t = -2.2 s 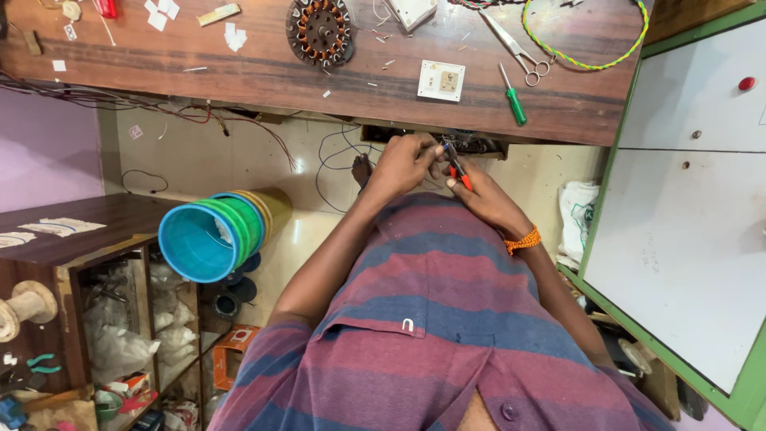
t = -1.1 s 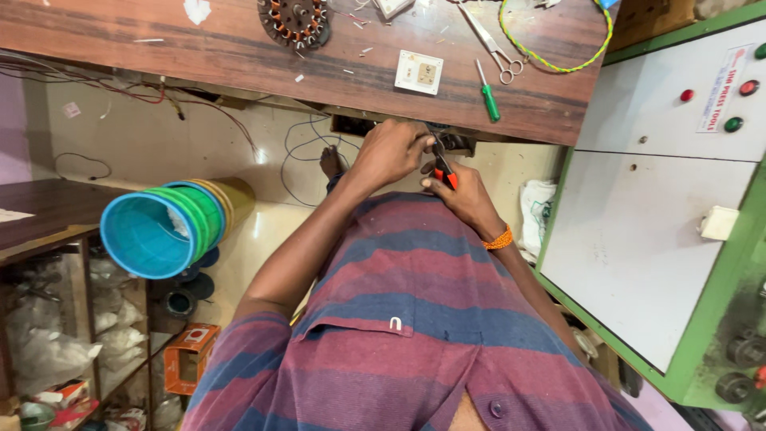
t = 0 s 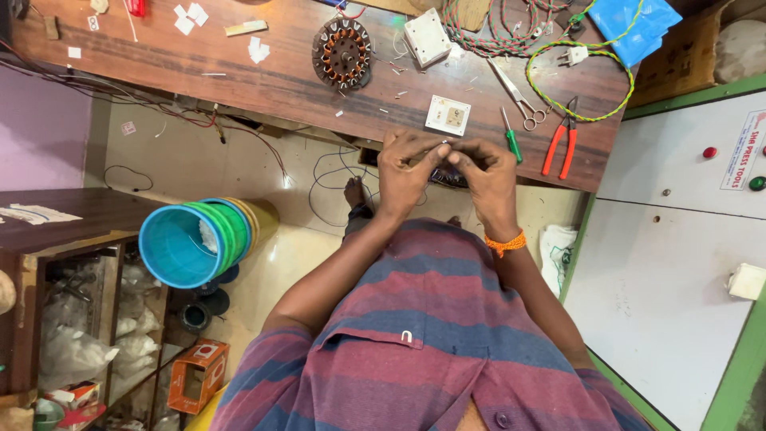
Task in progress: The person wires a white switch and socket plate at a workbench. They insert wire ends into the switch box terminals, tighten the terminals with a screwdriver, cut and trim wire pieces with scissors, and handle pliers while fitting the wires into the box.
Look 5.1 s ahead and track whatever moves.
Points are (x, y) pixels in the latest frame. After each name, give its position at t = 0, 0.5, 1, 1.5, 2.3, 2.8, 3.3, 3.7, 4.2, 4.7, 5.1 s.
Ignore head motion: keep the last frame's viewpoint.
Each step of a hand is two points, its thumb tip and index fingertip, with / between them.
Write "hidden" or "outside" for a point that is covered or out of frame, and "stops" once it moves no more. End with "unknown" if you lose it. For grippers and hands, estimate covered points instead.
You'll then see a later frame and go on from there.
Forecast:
blue wire: (446, 142) (478, 291) (480, 376) (475, 350) (458, 208) (495, 294) (492, 301) (496, 283) (462, 172) (448, 187) (439, 197)
left hand: (445, 152)/(444, 141) (449, 280)/(485, 247) (456, 380)/(495, 351) (466, 366)/(476, 345) (438, 253)/(429, 172) (440, 427)/(468, 401) (330, 426)/(410, 358) (385, 393)/(376, 385) (442, 196)/(425, 153) (440, 194)/(436, 183) (433, 191)/(417, 193)
right hand: (453, 154)/(450, 148) (617, 339)/(601, 348) outside outside (505, 212)/(507, 210) outside/(595, 411) outside/(609, 430) outside/(607, 430) (468, 169)/(475, 166) (447, 184)/(460, 179) (432, 188)/(449, 183)

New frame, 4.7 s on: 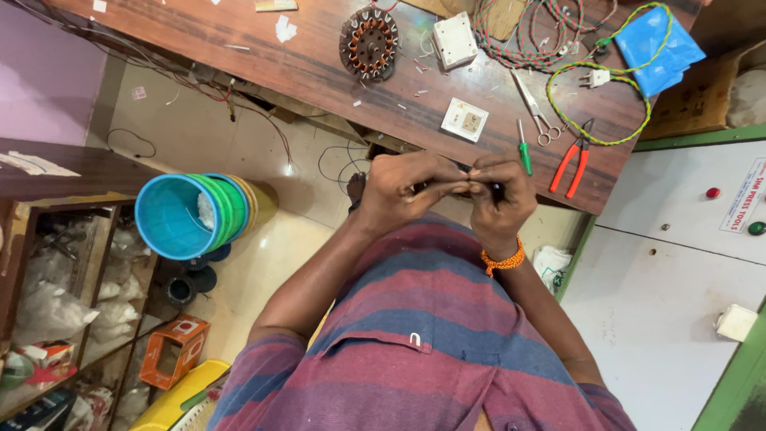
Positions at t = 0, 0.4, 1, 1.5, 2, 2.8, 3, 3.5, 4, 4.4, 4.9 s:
blue wire: (468, 180) (457, 188) (458, 184) (459, 183) (477, 172) (474, 159) (470, 168) (482, 172) (448, 165) (455, 167) (463, 175)
left hand: (459, 184)/(458, 172) (453, 180)/(435, 181) (450, 182)/(445, 176) (445, 186)/(446, 177) (453, 172)/(458, 154) (469, 161)/(473, 149) (465, 156)/(471, 149) (430, 141)/(430, 144) (464, 173)/(456, 145) (444, 165)/(441, 166) (445, 174)/(445, 167)
right hand: (466, 177)/(479, 174) (450, 178)/(467, 176) (457, 176)/(461, 178) (458, 176)/(461, 176) (469, 167)/(477, 168) (478, 169)/(478, 158) (478, 164)/(501, 132) (567, 131)/(539, 98) (473, 166)/(501, 105) (454, 172)/(463, 149) (456, 176)/(465, 167)

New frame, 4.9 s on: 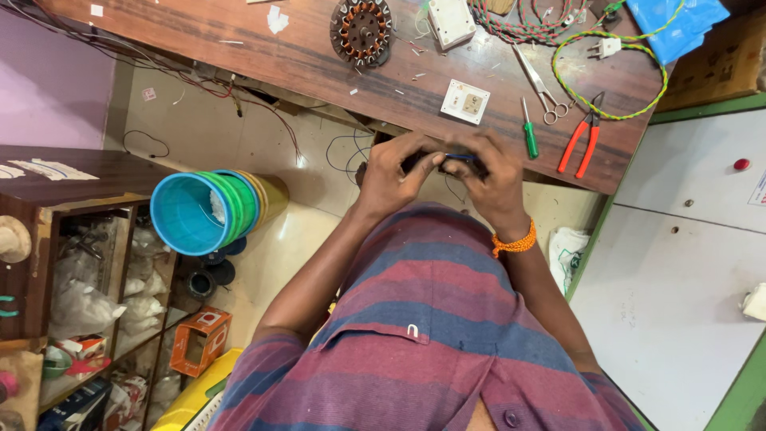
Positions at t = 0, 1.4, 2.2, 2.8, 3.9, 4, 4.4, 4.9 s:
blue wire: (458, 157) (473, 132) (472, 138) (449, 149) (439, 162) (437, 162) (440, 171) (461, 203)
left hand: (440, 157)/(439, 150) (465, 149)/(470, 123) (464, 135)/(469, 127) (417, 126)/(428, 97) (423, 143)/(424, 142) (421, 143)/(419, 145) (426, 166)/(431, 140) (454, 182)/(464, 175)
right hand: (451, 159)/(461, 149) (477, 133)/(474, 140) (476, 143)/(500, 150) (447, 156)/(449, 155) (441, 162)/(434, 163) (437, 163)/(430, 166) (449, 173)/(446, 186) (461, 197)/(450, 206)

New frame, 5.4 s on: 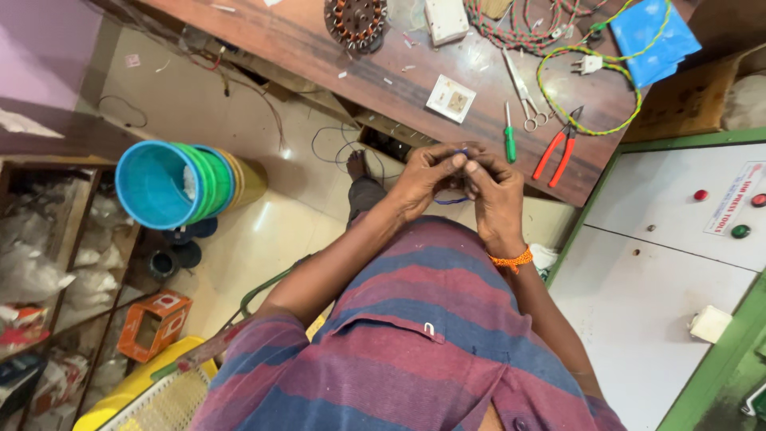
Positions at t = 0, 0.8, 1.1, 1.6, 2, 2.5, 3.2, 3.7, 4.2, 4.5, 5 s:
blue wire: (461, 177) (529, 204) (556, 103) (523, 104) (518, 95) (512, 98) (524, 88) (520, 101) (507, 118) (524, 91) (576, 9)
white plastic switch box: (446, 19) (451, 10) (490, 49) (506, 40) (510, 3) (515, 14) (532, 35) (497, 67) (514, 97) (494, 123) (492, 145)
left hand: (460, 162)/(471, 149) (447, 58)/outside (473, 110)/(508, 45) (510, 102)/(516, 18) (507, 55)/(478, 1) (497, 61)/outside (517, 83)/(519, 13) (506, 84)/(507, 72) (514, 110)/(514, 95) (510, 103)/(511, 91) outside
right hand: (472, 164)/(469, 160) (594, 196)/(585, 195) (573, 95)/(570, 98) (544, 68)/(544, 75) (540, 62)/(540, 68) (520, 76)/(519, 84) (528, 81)/(529, 89) (522, 95)/(530, 101) (538, 101)/(559, 69) (510, 132)/(539, 100) (528, 139)/(536, 133)

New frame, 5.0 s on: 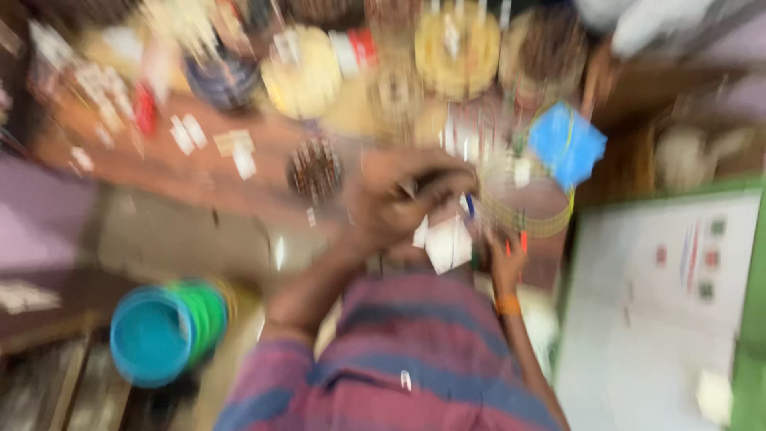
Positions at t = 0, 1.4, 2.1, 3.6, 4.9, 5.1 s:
blue wire: (468, 206) (462, 187) (472, 221) (485, 222) (496, 171) (502, 171)
left hand: (461, 189)/(465, 178) (458, 192)/(468, 188) (471, 217)/(476, 199) (472, 226)/(477, 206) (486, 191)/(477, 141) (485, 196)/(481, 146)
right hand: (491, 233)/(497, 226) (500, 230)/(498, 219) (484, 205)/(485, 206) (493, 218)/(488, 221) (502, 167)/(500, 159) (515, 163)/(512, 156)

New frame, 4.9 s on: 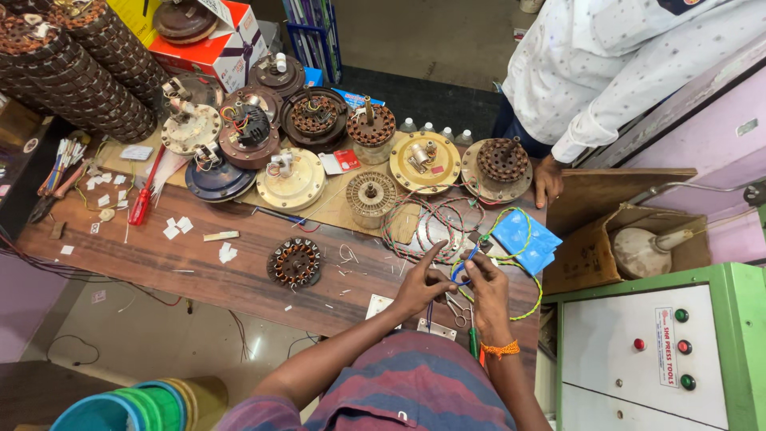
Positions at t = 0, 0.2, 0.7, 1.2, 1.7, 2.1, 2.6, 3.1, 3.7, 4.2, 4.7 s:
blue wire: (463, 268) (469, 268) (440, 250) (432, 252) (424, 250) (439, 260) (439, 260) (436, 285) (460, 296) (461, 297) (447, 315)
white switch and socket plate: (382, 309) (382, 309) (382, 309) (382, 309) (382, 309) (382, 309) (382, 309) (382, 309) (388, 310) (391, 290) (391, 290)
left hand: (454, 287)/(443, 240) (453, 292)/(447, 245) (449, 264)/(449, 262) (431, 248)/(438, 258) (420, 237)/(429, 240) (438, 266)/(433, 262) (438, 265)/(437, 258) (439, 262)/(438, 267) (380, 322)/(400, 280) (382, 302)/(388, 268) (379, 313)/(377, 304)
right hand: (468, 265)/(466, 257) (480, 261)/(477, 254) (460, 276)/(449, 272) (437, 270)/(431, 268) (443, 278)/(433, 278) (456, 241)/(442, 240) (445, 252)/(438, 248) (440, 251)/(432, 252) (460, 268)/(460, 267) (461, 272)/(459, 270) (446, 292)/(443, 292)

